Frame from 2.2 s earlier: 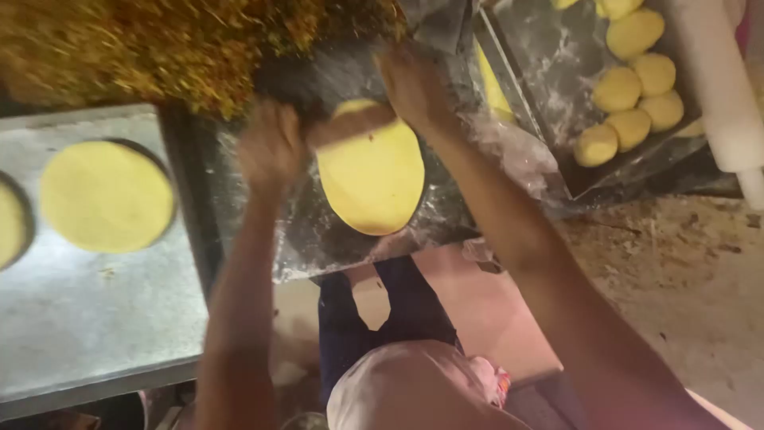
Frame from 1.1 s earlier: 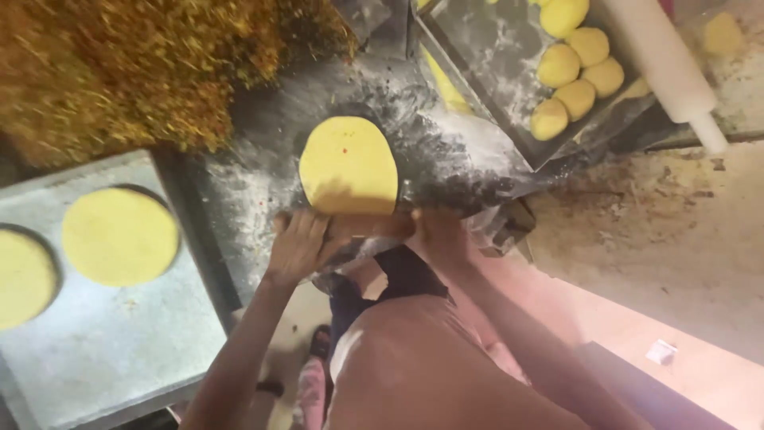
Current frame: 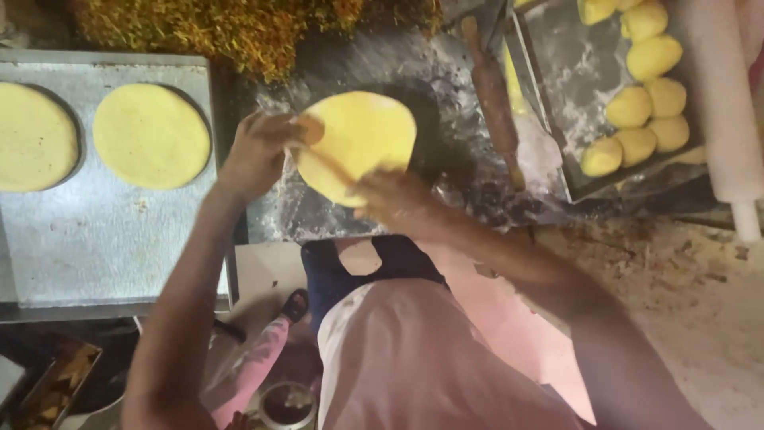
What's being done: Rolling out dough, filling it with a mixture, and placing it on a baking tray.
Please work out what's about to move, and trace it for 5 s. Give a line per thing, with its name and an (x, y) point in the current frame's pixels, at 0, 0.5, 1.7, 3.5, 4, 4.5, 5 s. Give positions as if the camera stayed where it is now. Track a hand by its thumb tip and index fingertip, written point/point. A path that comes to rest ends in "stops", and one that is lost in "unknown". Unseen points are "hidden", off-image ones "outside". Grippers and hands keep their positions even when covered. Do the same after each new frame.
handful of shredded filling: hidden hidden outside (359, 129) stops
left hand: (285, 148)/(306, 143) (281, 60)/(256, 45) (251, 127)/(263, 101) (264, 142)/(264, 120) (294, 58)/(301, 25) outside (334, 149)/(320, 149)
right hand: (365, 216)/(353, 188) outside outside (388, 49)/(381, 35) (361, 39)/(362, 20) outside (397, 116)/(401, 102)

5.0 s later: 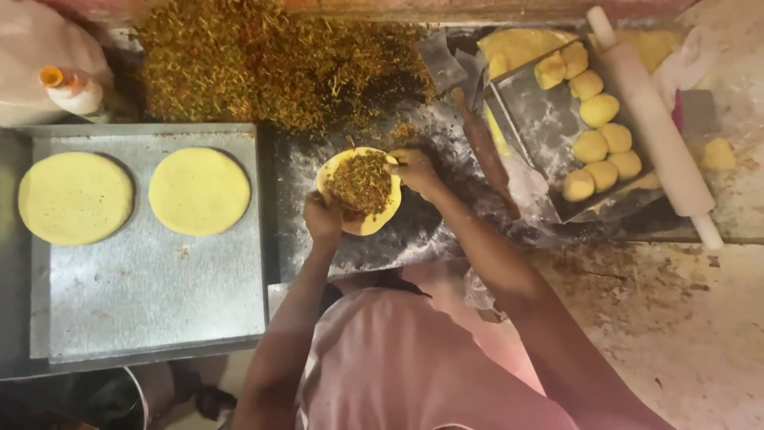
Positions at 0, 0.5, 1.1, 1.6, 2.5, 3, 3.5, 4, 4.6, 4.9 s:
flat round of yellow dough: (359, 191) (360, 197) (361, 205) (365, 196) (358, 204) (357, 207) (354, 211) (354, 213) (371, 220) (379, 223)
handful of shredded filling: (361, 184) (360, 194) (362, 207) (358, 208) (350, 214) (349, 217) (351, 221) (353, 222) (380, 218) (389, 224)
left hand: (333, 197)/(321, 198) (322, 185)/(323, 179) (358, 194)/(355, 189) (359, 189)/(358, 181) (346, 184)/(348, 178) (356, 187)/(352, 182) (354, 185)/(354, 184) (353, 185)/(356, 161) (357, 229)/(350, 197) (366, 231)/(362, 201)
right hand: (385, 167)/(388, 156) (395, 196)/(395, 190) (366, 201)/(366, 183) (378, 174)/(355, 164) (365, 170)/(354, 165) (375, 188)/(369, 175) (367, 186)/(362, 183) (347, 195)/(354, 180) (353, 217)/(343, 214) (354, 167)/(349, 149)

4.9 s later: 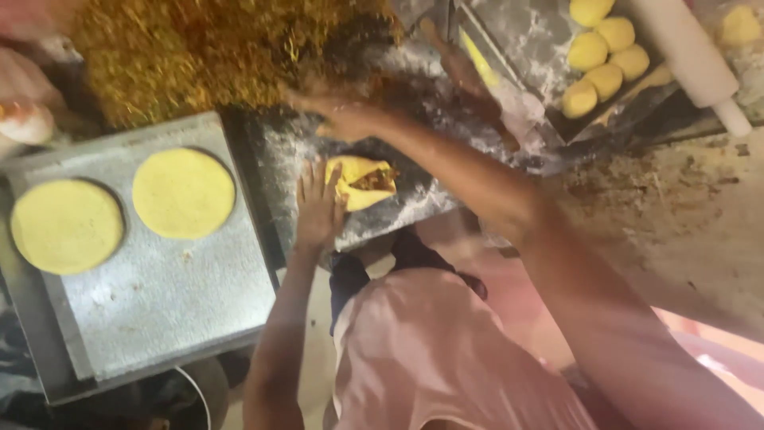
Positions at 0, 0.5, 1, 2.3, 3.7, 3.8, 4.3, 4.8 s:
flat round of yellow dough: (358, 183) (362, 184) (359, 189) (346, 190) (343, 175) (345, 183) (335, 187) (337, 185)
left hand: (344, 194)/(332, 164) (349, 197)/(355, 168) (346, 197)/(351, 164) (340, 193)/(351, 180) (330, 189)/(323, 159) (326, 189)/(313, 155) (286, 176)/(277, 144) (299, 179)/(283, 147)
right hand: (309, 130)/(299, 111) (387, 177)/(385, 164) (371, 176)/(365, 167) (368, 203)/(372, 189) (348, 186)/(344, 175) (347, 192)/(341, 174) (335, 186)/(339, 164) (342, 186)/(343, 169)

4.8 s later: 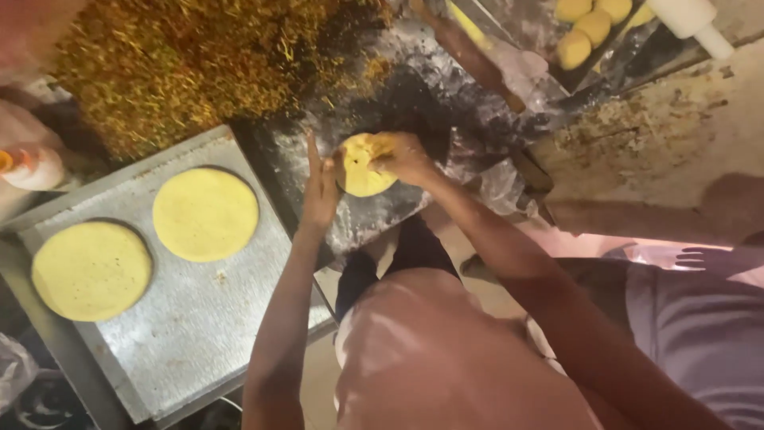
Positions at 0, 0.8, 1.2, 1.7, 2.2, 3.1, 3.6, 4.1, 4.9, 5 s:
flat round of yellow dough: (365, 165) (365, 164) (314, 187) (267, 193) (344, 177) outside outside outside (372, 215) (399, 198)
left hand: (331, 163)/(306, 136) (340, 180)/(305, 152) (294, 196)/(305, 173) (285, 208)/(248, 184) (349, 206)/(305, 169) outside unknown
right hand: (369, 166)/(366, 149) (366, 152)/(366, 126) (376, 161)/(377, 125) outside (511, 20)/(515, 8) outside outside outside (485, 142)/(481, 125) (483, 130)/(480, 105)

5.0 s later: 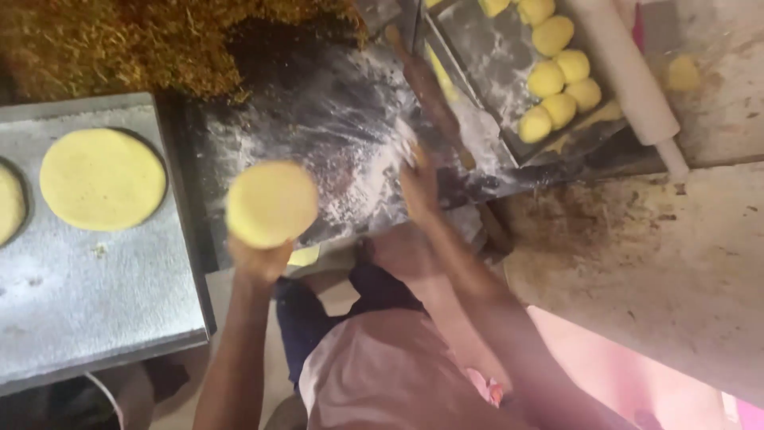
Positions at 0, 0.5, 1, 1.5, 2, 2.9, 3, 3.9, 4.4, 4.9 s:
flat round of yellow dough: (272, 204) (342, 145) (326, 130) (326, 136) (310, 118) (335, 131) (337, 131) (322, 126) stops
left hand: (237, 207)/(259, 181) (276, 185)/(291, 168) (255, 128)/(283, 116) (263, 135)/(283, 117) (270, 162)/(281, 138) (265, 146)/(284, 122) (262, 149)/(277, 124) (252, 110)/(282, 99) (255, 152)/(278, 131) (230, 79)/(285, 79)
right hand: (401, 162)/(405, 137) (358, 126)/(351, 73) (361, 107)/(364, 69) (342, 113)/(343, 79) (305, 95)/(297, 68) (355, 104)/(368, 62) (322, 111)/(329, 65) (343, 103)/(348, 64) (309, 125)/(312, 74) (271, 68)/(276, 30)

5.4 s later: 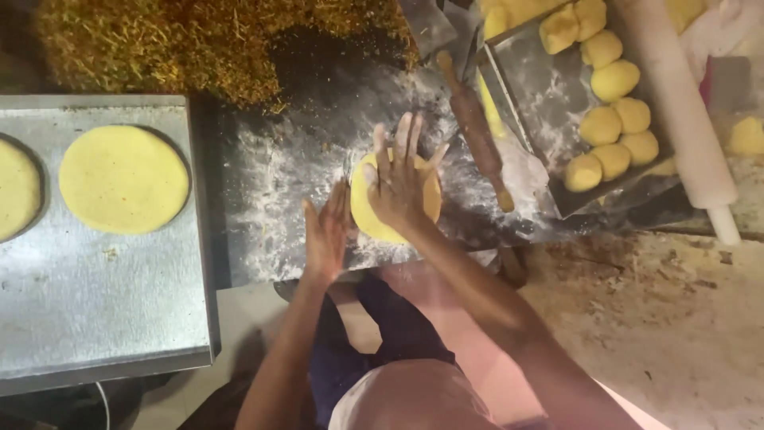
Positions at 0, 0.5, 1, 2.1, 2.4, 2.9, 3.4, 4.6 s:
brown wooden rolling pin: (474, 129) (474, 129) (474, 129) (474, 129) (474, 129) (474, 129) (474, 129) (471, 165)
flat round of yellow dough: (395, 196) (402, 198) (415, 200) (395, 194) (351, 216) (4, 398) outside (201, 324)
yellow dough ball: (583, 173) (583, 173) (583, 173) (583, 173) (583, 173) (583, 173) (583, 173) (626, 202)
left hand: (303, 201)/(340, 183) (389, 254)/(383, 219) (387, 256)/(382, 225) (319, 294)/(309, 278) (302, 266)/(282, 259) (122, 345)/(117, 319) (23, 372)/(1, 346) (494, 211)/(472, 191)
right hand: (368, 164)/(381, 125) (371, 145)/(376, 106) (347, 151)/(357, 113) (414, 153)/(433, 134) (367, 183)/(363, 152) (112, 304)/(83, 279) (94, 238)/(96, 224) (630, 206)/(652, 179)

